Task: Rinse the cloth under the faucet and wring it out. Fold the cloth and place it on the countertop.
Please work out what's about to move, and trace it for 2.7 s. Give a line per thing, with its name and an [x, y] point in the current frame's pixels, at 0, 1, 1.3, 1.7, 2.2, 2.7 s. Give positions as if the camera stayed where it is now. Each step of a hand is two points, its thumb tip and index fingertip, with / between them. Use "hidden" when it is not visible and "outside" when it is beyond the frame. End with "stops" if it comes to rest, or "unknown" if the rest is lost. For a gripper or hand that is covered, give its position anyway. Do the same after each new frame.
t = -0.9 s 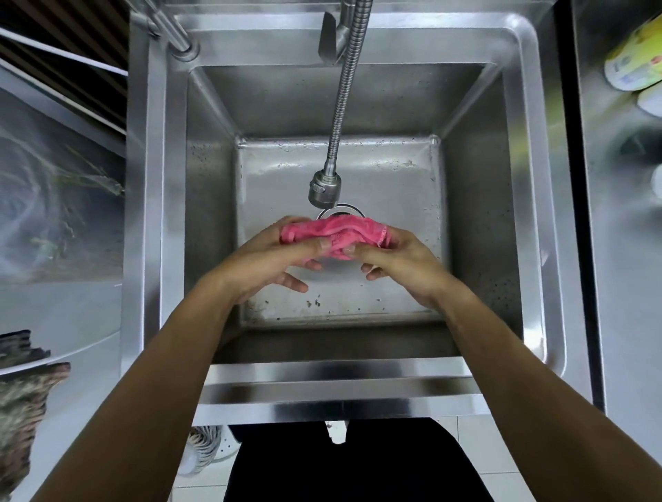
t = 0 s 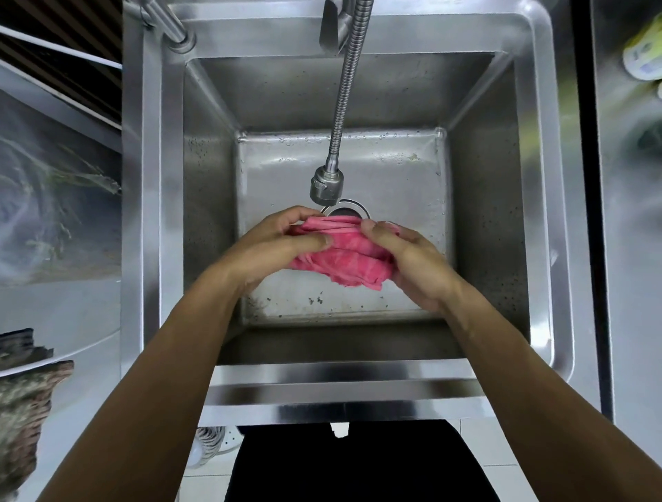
pink cloth: [344, 252] [420, 217] outside outside outside outside
left hand: [332, 243]/[334, 222] [372, 199]/[406, 157] outside outside outside outside
right hand: [359, 233]/[349, 229] [473, 216]/[494, 185] outside outside outside outside

